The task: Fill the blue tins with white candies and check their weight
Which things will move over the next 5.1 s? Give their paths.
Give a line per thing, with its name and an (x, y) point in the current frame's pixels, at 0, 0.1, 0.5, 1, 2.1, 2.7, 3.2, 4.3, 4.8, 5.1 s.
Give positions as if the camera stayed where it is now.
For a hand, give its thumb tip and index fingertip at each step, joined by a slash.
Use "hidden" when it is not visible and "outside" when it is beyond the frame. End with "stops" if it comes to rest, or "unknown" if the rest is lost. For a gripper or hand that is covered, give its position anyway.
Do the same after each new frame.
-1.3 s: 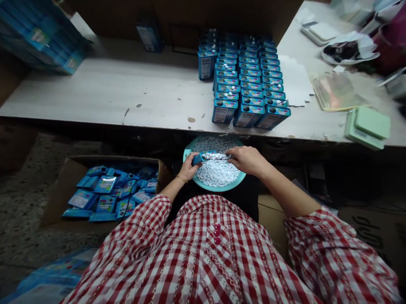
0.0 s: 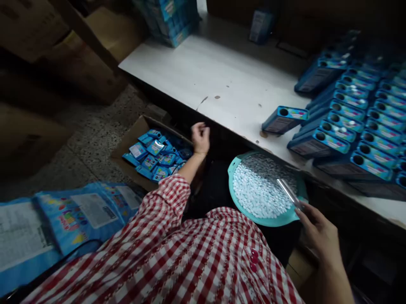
blue candy tin: hidden hidden hidden (191, 152) (252, 176) (259, 183) (253, 182) (255, 179) (256, 179) (249, 173)
narrow metal scoop: (290, 194) (291, 193) (282, 199) (277, 201) (281, 194) (277, 193) (263, 192) (284, 193) (284, 193) (267, 193)
left hand: (207, 131)/(204, 125) (192, 138)/(188, 134) (182, 148)/(183, 145) (187, 145)/(187, 144) (251, 182)/(251, 170) (258, 187)/(261, 178) (255, 176)/(249, 171) (257, 184)/(256, 173) (257, 186)/(258, 175) (250, 179)/(249, 168)
right hand: (297, 211)/(299, 203) (296, 210)/(299, 203) (286, 213)/(290, 209) (285, 213)/(284, 206) (286, 207)/(285, 198) (295, 204)/(287, 202) (261, 193)/(258, 187) (296, 208)/(292, 198) (298, 207)/(294, 204) (271, 200)/(268, 195)

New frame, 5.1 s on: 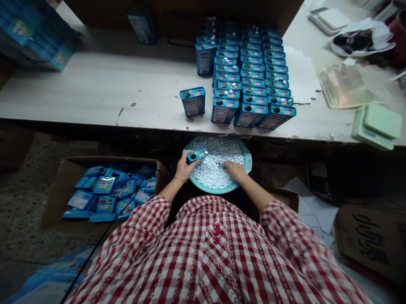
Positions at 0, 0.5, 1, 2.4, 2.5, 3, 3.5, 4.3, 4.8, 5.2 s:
blue candy tin: (193, 101) (193, 101) (193, 101) (193, 101) (193, 101) (193, 101) (193, 101) (193, 101) (204, 64) (204, 62)
blue candy tin: (197, 157) (200, 159) (207, 162) (194, 160) (198, 158) (210, 161) (209, 160) (196, 107) (203, 75) (203, 74)
narrow metal scoop: (223, 165) (225, 164) (227, 161) (221, 157) (223, 156) (216, 161) (219, 162) (241, 163) (236, 166) (222, 164)
left hand: (199, 161)/(194, 153) (199, 161)/(195, 154) (210, 167)/(206, 158) (195, 162)/(190, 154) (199, 163)/(194, 154) (207, 165)/(207, 156) (209, 165)/(206, 156) (194, 113)/(191, 91) (199, 87)/(183, 63) (115, 142)/(104, 139)
right hand: (227, 168)/(225, 165) (231, 169)/(229, 163) (236, 167)/(234, 161) (229, 164)/(227, 159) (232, 164)/(229, 157) (225, 164)/(225, 161) (231, 165)/(230, 164) (251, 173)/(248, 167) (244, 174)/(242, 168) (228, 173)/(228, 166)

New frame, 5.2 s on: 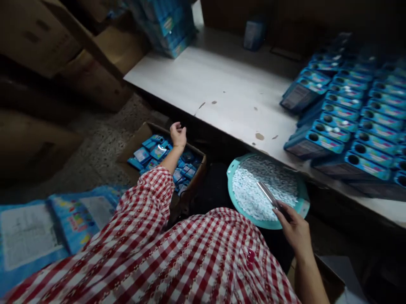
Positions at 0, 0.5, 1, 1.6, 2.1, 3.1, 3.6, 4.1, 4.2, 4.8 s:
blue candy tin: hidden (178, 174) (175, 151) (240, 187) (239, 167) (258, 180) (260, 184) (244, 172) (241, 171) (253, 179)
narrow metal scoop: (270, 196) (259, 193) (255, 193) (273, 187) (270, 200) (277, 192) (275, 194) (270, 198) (260, 190) (277, 195)
left hand: (184, 127)/(179, 121) (180, 178)/(175, 172) (170, 157)/(167, 156) (240, 183)/(234, 172) (236, 161)/(236, 160) (256, 186)/(261, 175) (255, 187)/(261, 178) (244, 175)/(241, 164) (241, 173)/(237, 163) (251, 184)/(254, 174)
right hand: (274, 210)/(275, 202) (261, 205)/(267, 201) (260, 204)/(263, 199) (274, 201)/(275, 194) (275, 209)/(273, 204) (288, 205)/(284, 195) (291, 204)/(284, 203) (276, 205)/(274, 200) (262, 196)/(259, 191) (287, 208)/(282, 196)

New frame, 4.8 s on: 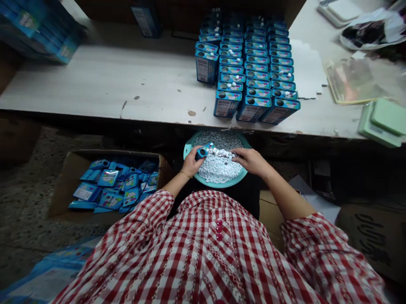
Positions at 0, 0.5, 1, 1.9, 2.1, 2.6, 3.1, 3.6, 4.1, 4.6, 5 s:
blue candy tin: (204, 152) (208, 154) (193, 151) (209, 153) (205, 153) (194, 151) (199, 152) (207, 153) (198, 152) (192, 148) (207, 152)
narrow metal scoop: (223, 154) (219, 153) (219, 158) (213, 154) (216, 152) (220, 160) (218, 154) (212, 154) (218, 161) (220, 154) (218, 153)
left hand: (204, 157)/(203, 148) (207, 160)/(207, 150) (193, 154)/(188, 146) (206, 159)/(206, 149) (206, 158)/(204, 149) (196, 155)/(190, 147) (200, 156)/(197, 147) (205, 159)/(204, 149) (199, 157)/(195, 148) (193, 152)/(187, 144) (206, 158)/(205, 148)
right hand: (233, 159)/(227, 153) (231, 156)/(230, 155) (218, 162)/(217, 158) (224, 155)/(223, 155) (228, 154)/(226, 155) (219, 163)/(217, 160) (228, 160)/(225, 155) (223, 155)/(223, 157) (220, 164)/(218, 161) (228, 161)/(225, 156) (227, 157)/(225, 153)

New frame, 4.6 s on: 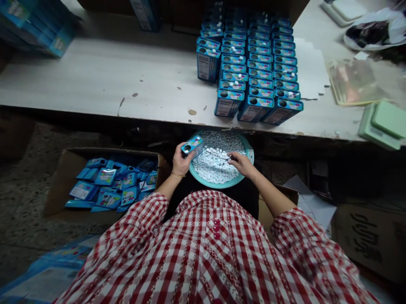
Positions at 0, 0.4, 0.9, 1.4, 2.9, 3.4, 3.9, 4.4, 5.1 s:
blue candy tin: (192, 148) (207, 152) (205, 156) (202, 156) (208, 72) stops
blue candy tin: hidden hidden hidden hidden hidden (153, 175) (137, 167) (196, 196) (185, 172)
narrow metal scoop: (221, 155) (219, 153) (229, 153) (224, 156) (222, 161) (225, 164) (221, 161) (232, 157) (228, 154)
left hand: (194, 152)/(188, 143) (206, 158)/(206, 148) (204, 161)/(204, 150) (205, 160)/(203, 150) unknown
right hand: (228, 162)/(226, 156) (229, 157)/(226, 154) (238, 158)/(235, 154) (236, 162)/(233, 156) (226, 168)/(229, 164) (228, 171)/(232, 167) (225, 168)/(228, 164) (240, 165)/(238, 159) (236, 159)/(231, 153)

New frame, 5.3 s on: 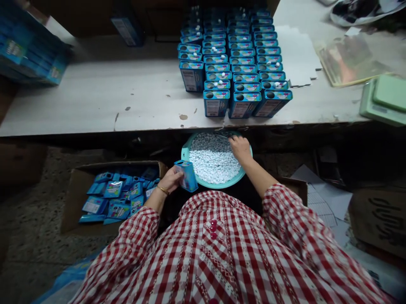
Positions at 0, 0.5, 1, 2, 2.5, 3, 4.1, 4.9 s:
blue candy tin: (187, 175) (187, 162) (183, 160) (202, 156) (203, 155) (200, 158) (204, 155) (203, 154)
narrow metal scoop: (225, 136) (228, 151) (219, 157) (212, 153) (211, 154) (226, 159) (214, 153) (212, 152)
left hand: (183, 172)/(186, 164) (187, 163)/(181, 154) (184, 162)/(177, 153) (203, 160)/(202, 150) (205, 161)/(203, 151) (202, 156)/(196, 153) (205, 160)/(204, 150) (206, 159)/(204, 150)
right hand: (232, 144)/(229, 140) (240, 156)/(235, 152) (218, 160)/(215, 156) (221, 152)/(221, 151) (219, 151)/(220, 154) (228, 161)/(223, 161) (224, 157)/(221, 150) (222, 151)/(221, 153)

